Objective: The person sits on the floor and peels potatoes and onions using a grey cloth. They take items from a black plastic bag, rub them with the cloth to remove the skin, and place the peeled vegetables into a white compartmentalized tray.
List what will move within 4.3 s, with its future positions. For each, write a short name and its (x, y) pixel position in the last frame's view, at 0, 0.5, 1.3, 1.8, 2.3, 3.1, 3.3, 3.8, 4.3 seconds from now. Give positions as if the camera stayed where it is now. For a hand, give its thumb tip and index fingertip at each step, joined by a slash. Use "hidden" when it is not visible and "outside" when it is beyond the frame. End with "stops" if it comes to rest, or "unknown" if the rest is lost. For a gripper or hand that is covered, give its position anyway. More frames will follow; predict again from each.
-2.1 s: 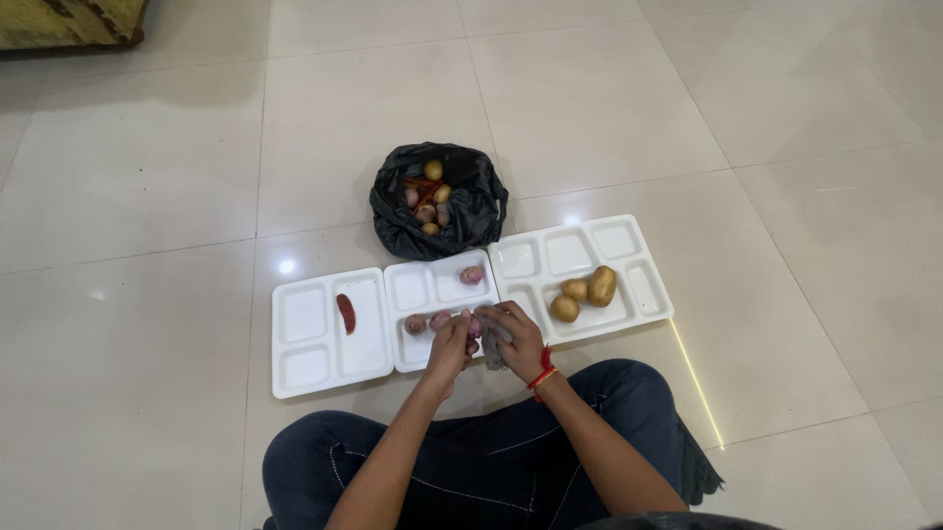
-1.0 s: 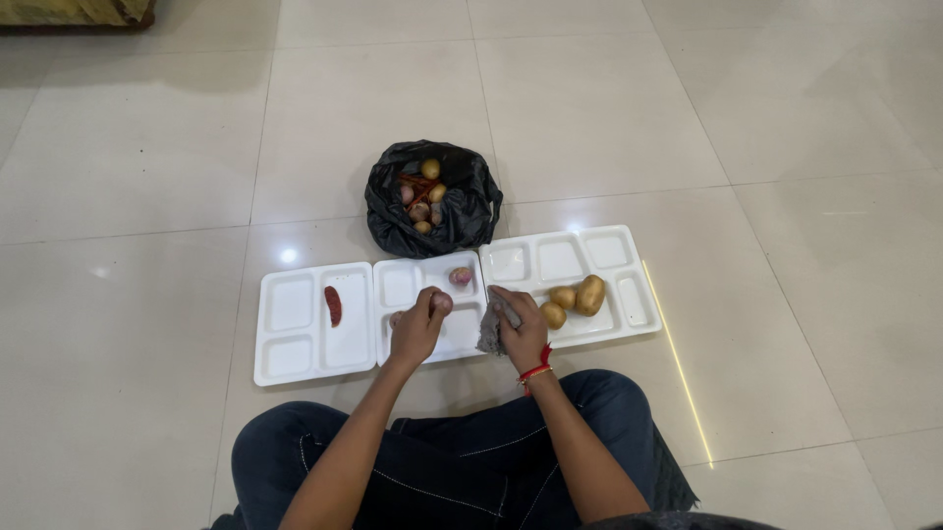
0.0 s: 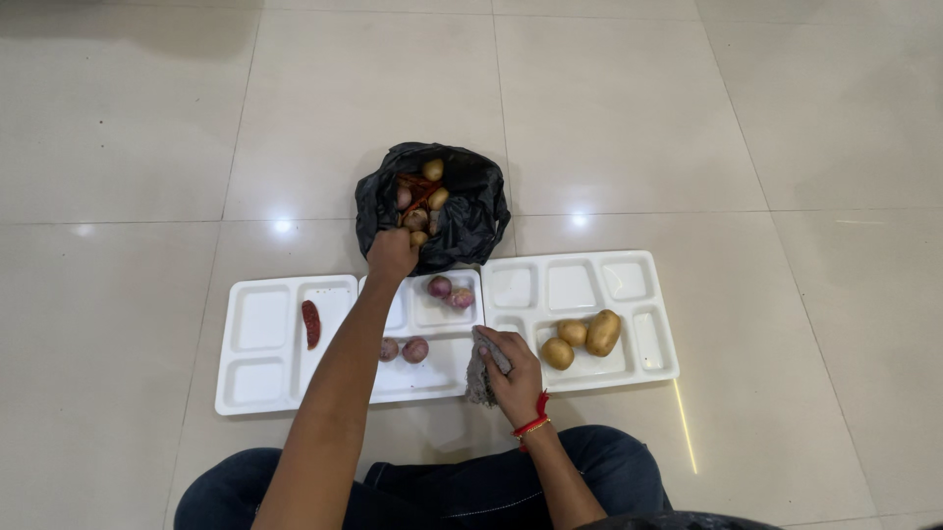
grey cloth: (482, 370) (464, 363) (466, 345) (483, 346) (472, 346) (466, 339) (469, 341) (464, 341) (474, 343)
small round potato: (418, 238) (419, 260) (451, 326) (467, 330) (451, 325) (448, 324) (450, 324) (446, 320) (455, 327)
left hand: (414, 245)/(407, 242) (427, 272)/(412, 257) (458, 341)/(454, 315) (470, 346)/(459, 320) (465, 337)/(452, 317) (446, 316)/(450, 320) (446, 319)/(451, 313) (439, 312)/(455, 317) (442, 317)/(461, 316)
right hand: (482, 349)/(479, 327) (470, 350)/(470, 323) (470, 357)/(452, 335) (490, 344)/(472, 314) (480, 342)/(461, 316) (465, 350)/(451, 323) (474, 347)/(456, 320) (465, 354)/(447, 335) (484, 340)/(465, 310)

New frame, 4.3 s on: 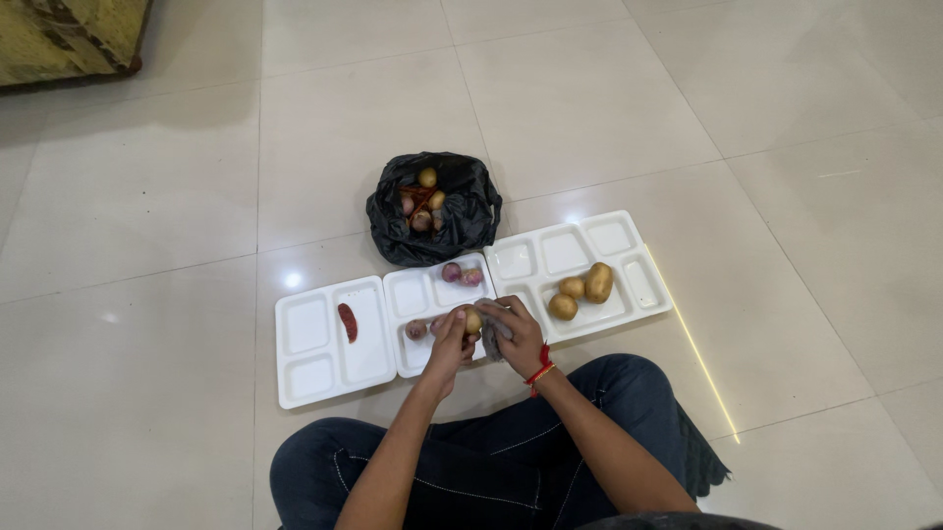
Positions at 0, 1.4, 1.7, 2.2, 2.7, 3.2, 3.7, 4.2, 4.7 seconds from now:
left hand: (458, 312)/(476, 309) (479, 318)/(477, 291) (467, 312)/(479, 302) (462, 310)/(480, 307) (451, 306)/(465, 328) (459, 311)/(474, 332) (453, 308)/(473, 315) (463, 309)/(475, 331) (459, 312)/(474, 323)
right hand: (501, 329)/(479, 302) (503, 329)/(484, 301) (502, 328)/(481, 303) (494, 339)/(474, 315) (497, 337)/(471, 311) (493, 342)/(470, 316) (488, 347)/(465, 325) (494, 331)/(476, 304) (497, 339)/(475, 314)

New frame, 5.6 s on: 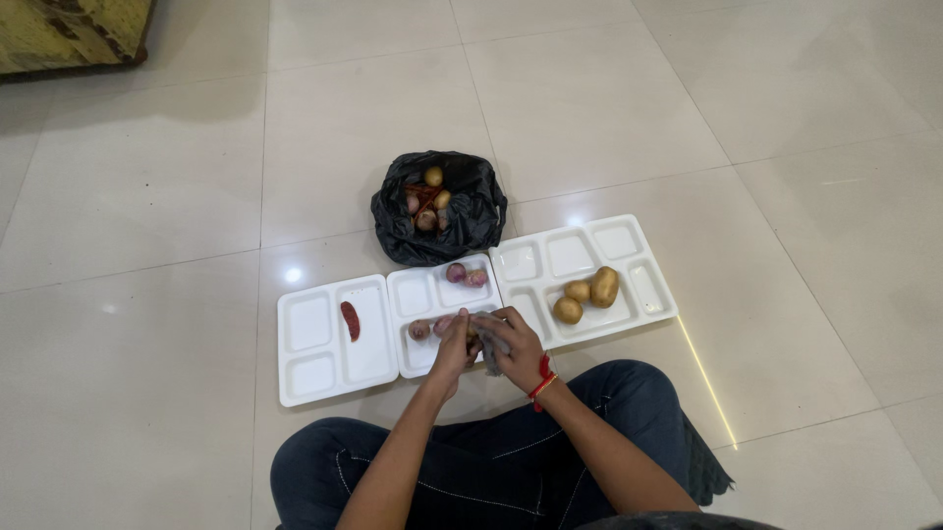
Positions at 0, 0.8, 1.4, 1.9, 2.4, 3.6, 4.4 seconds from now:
grey cloth: (491, 347) (496, 341) (496, 343) (498, 340) (490, 345) (455, 348) (476, 348)
small round potato: (471, 334) (474, 326) (479, 331) (479, 324) (470, 323) (431, 338) (458, 322)
left hand: (464, 312)/(481, 331) (462, 312)/(480, 324) (473, 315)/(484, 334) (465, 313)/(483, 327) (459, 312)/(481, 337) (424, 331)/(435, 324) (448, 314)/(469, 316)
right hand: (498, 344)/(476, 317) (500, 335)/(482, 307) (499, 335)/(485, 309) (501, 333)/(486, 305) (495, 344)/(478, 318) (460, 345)/(441, 319) (482, 343)/(466, 318)

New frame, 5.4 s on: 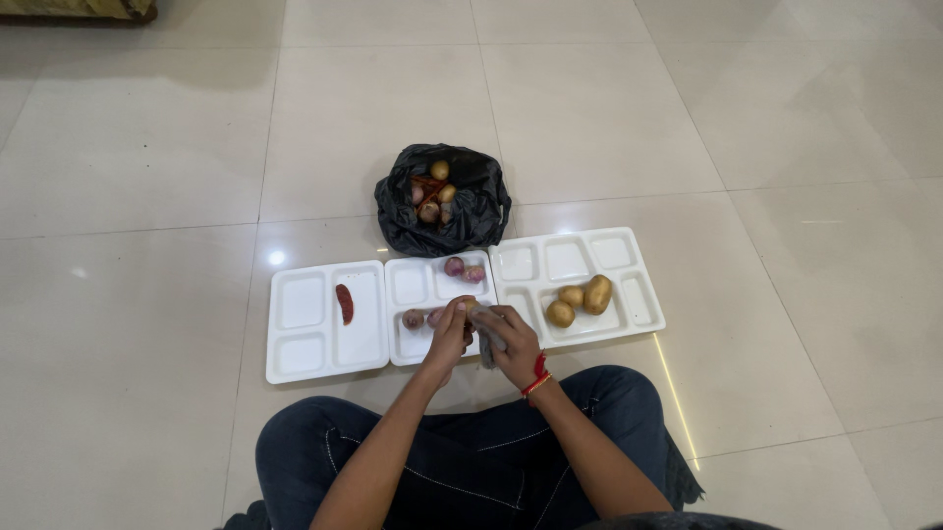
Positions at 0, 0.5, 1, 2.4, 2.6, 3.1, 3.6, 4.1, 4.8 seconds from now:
small round potato: (469, 312) (469, 312) (480, 316) (476, 319) (479, 327) (484, 328) (474, 325) (470, 321) (481, 316)
left hand: (461, 304)/(478, 301) (467, 308)/(479, 302) (477, 316)/(479, 299) (467, 312)/(483, 315) (484, 318)/(482, 331) (479, 317)/(489, 327) (468, 314)/(482, 317) (465, 309)/(476, 323) (480, 312)/(485, 306)
right hand: (497, 339)/(479, 311) (497, 334)/(481, 307) (499, 331)/(487, 307) (497, 326)/(487, 303) (495, 330)/(484, 307) (501, 329)/(491, 302) (492, 337)/(481, 311) (489, 330)/(488, 306) (500, 317)/(499, 310)

